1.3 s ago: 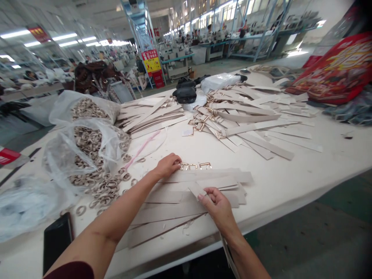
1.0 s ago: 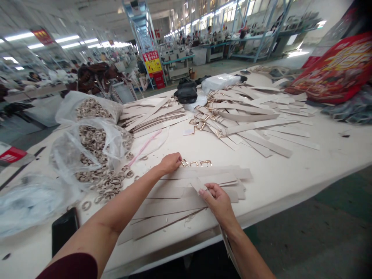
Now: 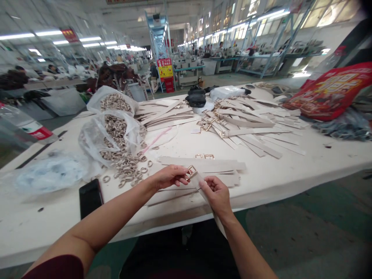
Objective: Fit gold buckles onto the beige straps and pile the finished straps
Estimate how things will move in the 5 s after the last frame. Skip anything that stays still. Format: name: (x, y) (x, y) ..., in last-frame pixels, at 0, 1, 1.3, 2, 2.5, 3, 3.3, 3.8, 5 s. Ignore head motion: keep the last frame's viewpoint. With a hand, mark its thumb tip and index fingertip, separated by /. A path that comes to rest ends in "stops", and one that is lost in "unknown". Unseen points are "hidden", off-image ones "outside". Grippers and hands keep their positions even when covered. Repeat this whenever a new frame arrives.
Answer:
beige strap: (220, 226) (218, 234) (221, 241) (222, 238) (223, 238) (221, 235) (219, 235) (223, 236) (222, 239)
gold buckle: (191, 171) (190, 198) (190, 201) (187, 198) (189, 199) (190, 202) (189, 202) (189, 203) (189, 208)
left hand: (190, 172)/(192, 176) (187, 192)/(188, 198) (188, 196)/(190, 200) (187, 194)/(190, 198) (187, 198)/(186, 199) (186, 194)/(187, 198) (187, 209)/(190, 201) (189, 203)/(186, 204) (183, 208)/(183, 203)
right hand: (201, 183)/(203, 183) (193, 203)/(197, 204) (189, 206)/(186, 202) (190, 204)/(189, 210) (189, 203)/(191, 212) (191, 204)/(193, 214) (190, 204)/(191, 214) (188, 206)/(191, 216) (190, 211)/(190, 217)

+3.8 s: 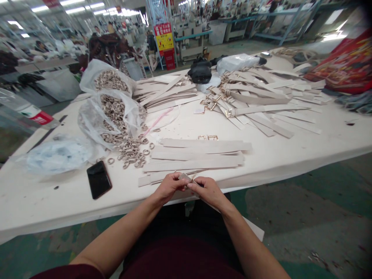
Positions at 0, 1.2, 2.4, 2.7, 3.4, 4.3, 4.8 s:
beige strap: (223, 211) (221, 213) (224, 209) (226, 209) (228, 212) (213, 210) (171, 216)
gold buckle: (190, 182) (190, 186) (191, 184) (189, 183) (187, 188) (183, 191) (161, 211)
left hand: (189, 182)/(187, 183) (184, 186)/(184, 182) (188, 182)/(182, 180) (185, 180)/(186, 179) (184, 186)/(186, 183) (172, 185)/(180, 179) (167, 223)/(164, 216)
right hand: (189, 185)/(192, 193) (190, 189)/(191, 195) (190, 187)/(191, 193) (188, 184)/(187, 188) (187, 190)/(188, 196) (182, 187)/(184, 195) unknown

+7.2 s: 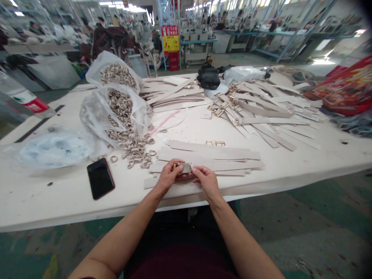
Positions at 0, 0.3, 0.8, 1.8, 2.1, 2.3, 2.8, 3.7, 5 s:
beige strap: (224, 189) (225, 189) (231, 189) (227, 189) (226, 183) (224, 181) (225, 179) (230, 168) (251, 252)
gold buckle: (176, 166) (179, 167) (178, 169) (177, 172) (177, 169) (178, 169) (177, 170) (182, 167) (185, 215)
small beige keeper loop: (191, 169) (192, 168) (193, 169) (192, 171) (191, 169) (192, 170) (191, 169) (196, 170) (202, 225)
left hand: (184, 167)/(183, 162) (185, 169)/(186, 165) (187, 176)/(190, 173) (185, 173)/(186, 169) (185, 169)/(185, 165) (185, 168)/(184, 164) (186, 168)/(184, 165) (193, 171)/(193, 166) (197, 221)/(194, 216)
right hand: (193, 169)/(193, 170) (194, 170)/(193, 170) (196, 169)/(195, 169) (189, 179)/(191, 176) (192, 174)/(189, 169) (193, 173)/(191, 171) (193, 174)/(190, 177) (195, 177)/(196, 164) (196, 230)/(195, 214)

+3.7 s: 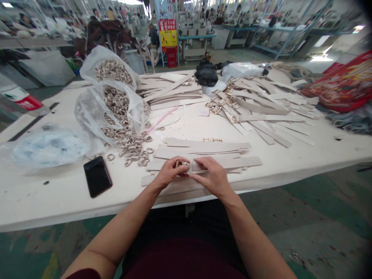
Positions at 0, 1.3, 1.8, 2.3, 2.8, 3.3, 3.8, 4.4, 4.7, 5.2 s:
beige strap: (226, 164) (245, 244) (247, 248) (250, 251) (246, 244) (245, 244) (244, 245) (243, 244) stops
gold buckle: (178, 164) (183, 211) (185, 217) (185, 217) (183, 212) hidden hidden hidden hidden hidden
small beige keeper loop: (191, 167) (195, 217) (195, 225) (196, 226) (195, 219) (195, 221) (193, 220) (193, 222) (195, 221) (195, 218)
left hand: (189, 167)/(189, 163) (193, 216)/(191, 212) (195, 223)/(192, 221) (193, 221)/(193, 220) (193, 214)/(192, 213) (192, 218)/(193, 219) (191, 217)/(192, 216) (191, 220)/(190, 221) (194, 215)/(192, 216) (194, 225)/(199, 214)
right hand: (191, 174)/(192, 161) (192, 224)/(192, 210) (192, 223)/(192, 211) (200, 224)/(199, 225) (196, 220)/(196, 221) (194, 221)/(194, 223) (193, 220)/(194, 220) (192, 221)/(193, 223) (194, 219)/(195, 222) (196, 217)/(198, 219)

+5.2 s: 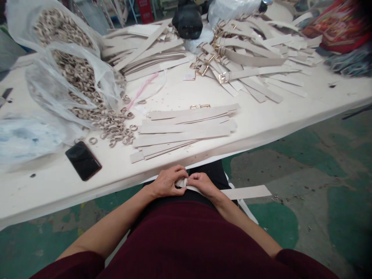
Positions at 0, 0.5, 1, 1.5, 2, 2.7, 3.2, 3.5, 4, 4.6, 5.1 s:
beige strap: (228, 194) (226, 195) (206, 177) (264, 54) (252, 70) stops
gold buckle: hidden hidden hidden (226, 34) (219, 52) stops
small beige keeper loop: (185, 183) (184, 185) (183, 168) hidden hidden hidden hidden hidden hidden hidden hidden
beige strap: hidden hidden hidden (183, 116) (186, 119) (199, 169) (198, 180) (205, 175) (201, 165) (203, 158) (206, 161)
small beige keeper loop: hidden hidden hidden hidden hidden hidden hidden hidden (136, 143) (160, 145) (163, 147)
left hand: (183, 189)/(188, 180) (188, 191)/(187, 183) (187, 182)/(188, 165) (172, 153)/(173, 142) (172, 156)/(176, 146) (168, 152)/(172, 151) (173, 166)/(173, 168) (139, 152)/(142, 149) (136, 146)/(136, 146) (162, 150)/(161, 144) (165, 150)/(163, 144)
right hand: (185, 182)/(188, 184) (187, 182)/(189, 184) (201, 177)/(201, 176) (238, 31)/(240, 23) (181, 123)/(178, 118) (181, 160)/(181, 163) (171, 181)/(170, 174) (176, 168)/(173, 167) (165, 155)/(163, 156) (170, 149)/(169, 147) (170, 153)/(167, 142)

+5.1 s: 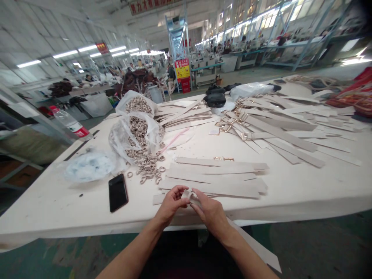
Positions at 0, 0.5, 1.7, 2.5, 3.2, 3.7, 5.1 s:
beige strap: (232, 226) (244, 236) (257, 224) (251, 236) (247, 238) (245, 244) (257, 248)
small beige keeper loop: (188, 195) (216, 197) hidden hidden hidden hidden hidden
gold buckle: (228, 159) (228, 159) (217, 162) (211, 187) (210, 189) (205, 188) (213, 209)
left hand: (190, 200)/(189, 192) (211, 198)/(211, 190) (215, 160)/(214, 158) (211, 186)/(210, 187) (212, 192)/(211, 193) (203, 193)/(205, 188) (212, 201)/(211, 201)
right hand: (194, 204)/(192, 191) (212, 203)/(211, 184) (239, 190)/(239, 184) (234, 199)/(231, 191) (232, 202)/(228, 195) (224, 215)/(222, 208) (212, 202)/(213, 210)

